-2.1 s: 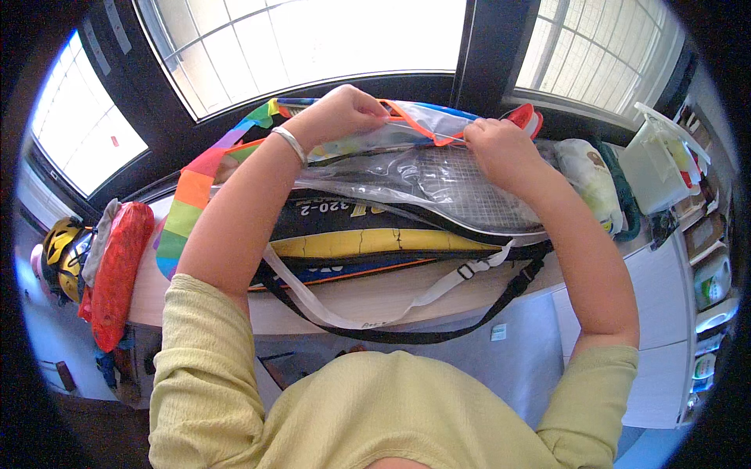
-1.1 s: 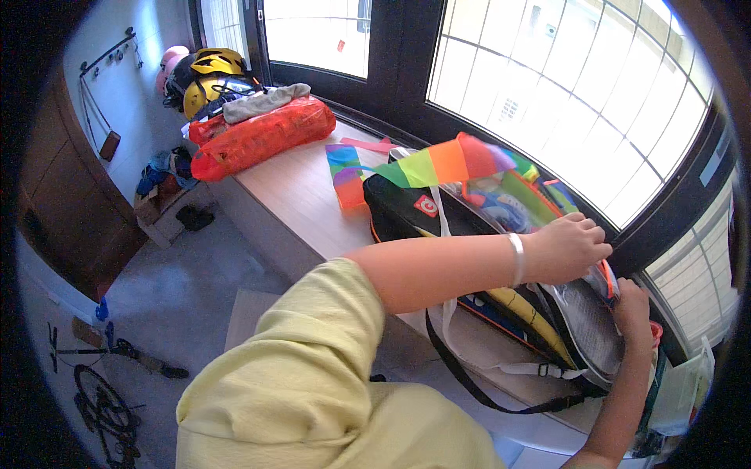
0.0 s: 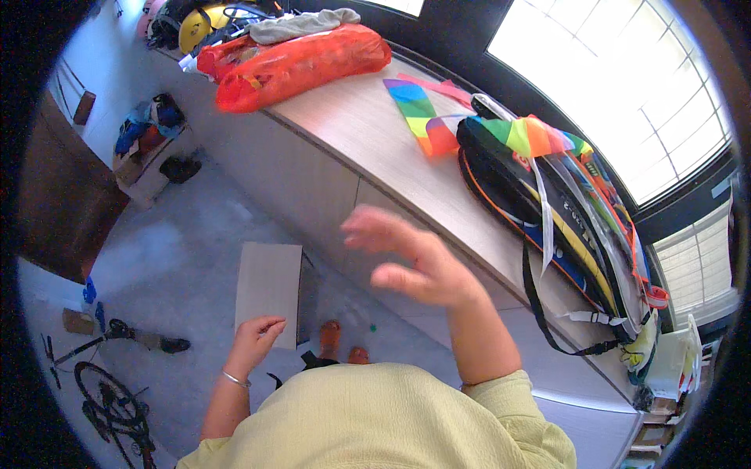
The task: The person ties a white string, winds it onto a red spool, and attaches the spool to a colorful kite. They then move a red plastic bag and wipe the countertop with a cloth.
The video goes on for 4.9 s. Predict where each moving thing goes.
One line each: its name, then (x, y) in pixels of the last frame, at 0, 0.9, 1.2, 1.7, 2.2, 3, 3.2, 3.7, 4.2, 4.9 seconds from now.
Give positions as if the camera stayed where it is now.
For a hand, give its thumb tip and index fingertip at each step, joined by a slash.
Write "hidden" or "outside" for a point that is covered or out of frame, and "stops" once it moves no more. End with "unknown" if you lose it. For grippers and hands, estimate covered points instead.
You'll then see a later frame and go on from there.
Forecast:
grey cloth: (303, 25) (303, 25) (303, 25) (303, 25) (320, 28) (442, 271) (482, 261) (348, 139) (224, 188) (256, 235)
left hand: (282, 326)/(282, 322) (206, 378)/(211, 377) (147, 354)/(150, 351) (133, 327)/(138, 327) (133, 236)/(138, 235) (199, 162)/(206, 163) (199, 166)/(207, 167) (200, 135)/(208, 133) (213, 206)/(234, 189) (250, 241)/(256, 239)
right hand: (379, 272)/(379, 220) (391, 270)/(396, 254) (307, 282)/(316, 270) (242, 95)/(264, 81) (317, 39)/(343, 27) (642, 366)/(661, 309) (544, 270)/(560, 277) (333, 150)/(347, 128) (216, 191)/(230, 181) (264, 353)/(262, 354)

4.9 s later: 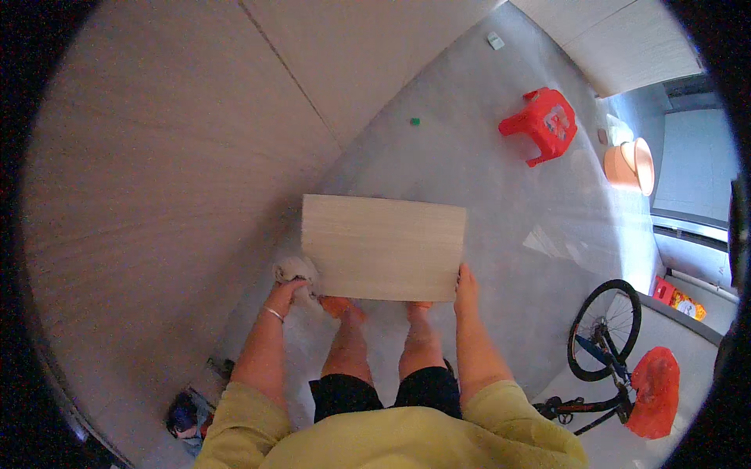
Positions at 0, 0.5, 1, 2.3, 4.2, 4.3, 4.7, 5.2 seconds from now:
grey cloth: (296, 276) (362, 299) (421, 305) (129, 332) hidden hidden hidden hidden
wooden-top stool: (383, 247) (426, 237) (468, 223) hidden hidden hidden hidden hidden
left hand: (305, 284)/(301, 275) (373, 305)/(370, 296) (430, 302)/(427, 293) unknown
right hand: (463, 263)/(459, 267) (492, 210)/(491, 216) (506, 197)/(519, 183) (317, 154)/(328, 88) outside outside unknown

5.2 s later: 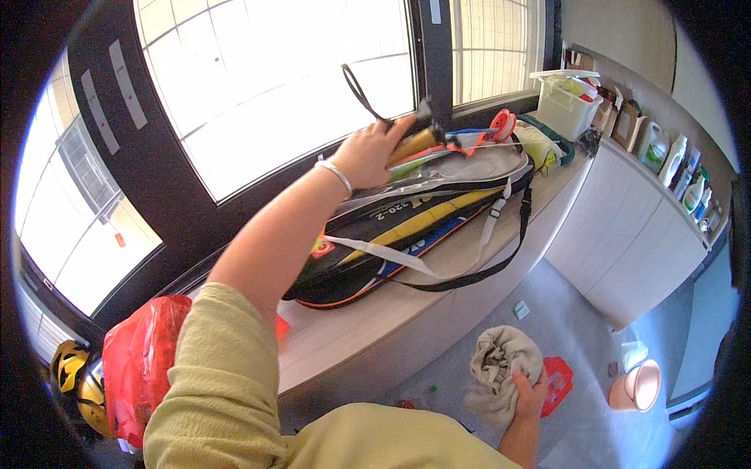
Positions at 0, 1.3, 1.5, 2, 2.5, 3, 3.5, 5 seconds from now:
grey cloth: (502, 369) (221, 369) stops
black and gold bicycle pumps: (405, 143) (345, 181) stops
red plastic bag with contents: (141, 366) (156, 392) (148, 397) (128, 393) (107, 382) (100, 365) (177, 458) outside
left hand: (386, 167)/(408, 115) (125, 426)/(118, 414) (133, 443)/(137, 440) (145, 426)/(143, 412) (71, 361)/(80, 369) unknown
right hand: (514, 373)/(525, 355) (213, 356)/(190, 322) (192, 426)/(161, 404) (118, 402)/(108, 401) (154, 379)/(152, 352) (153, 384)/(135, 354) outside/(262, 456) outside

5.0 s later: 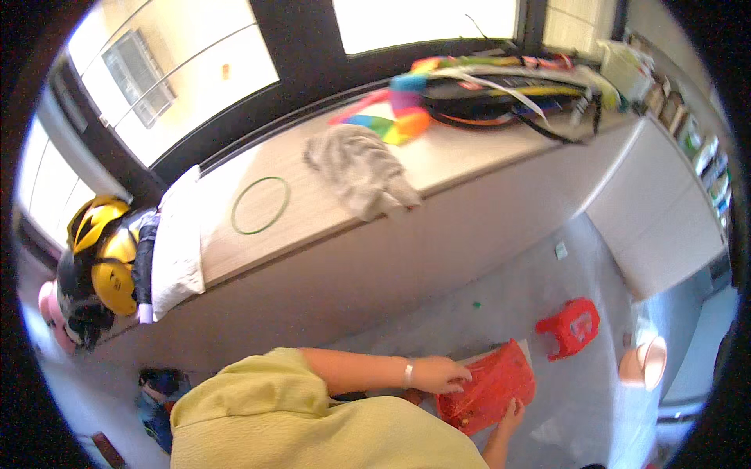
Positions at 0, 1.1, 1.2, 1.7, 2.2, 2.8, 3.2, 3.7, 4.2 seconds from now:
rainbow kite with tails: (413, 84) (413, 84) (413, 84) (413, 84) (416, 74) (443, 43) (424, 65) (412, 65) (412, 65)
grey cloth: (359, 170) (359, 170) (359, 170) (359, 170) (347, 196) (403, 174) (329, 175) (324, 153) (292, 159)
red plastic bag with contents: (487, 387) (493, 341) stops
thin green ring: (261, 205) (313, 115) (402, 58) (450, 56) stops
white padded mailer: (178, 244) (178, 244) (178, 244) (178, 244) (178, 244) (178, 244) (178, 244) (178, 244) (152, 238)
left hand: (457, 391)/(462, 383) (186, 304)/(190, 304) (188, 295)/(192, 296) (220, 254)/(217, 251) (349, 128)/(342, 115) (421, 33)/(422, 35) (372, 45)/(371, 29) (145, 263)/(141, 243) (175, 275)/(168, 263)
right hand: (512, 399)/(514, 397) (345, 104)/(346, 105) (422, 70)/(419, 72) (480, 91)/(487, 72) (367, 189)/(349, 173) (383, 156)/(380, 137) (301, 181)/(299, 164) (312, 153)/(305, 139) (192, 225)/(212, 223)

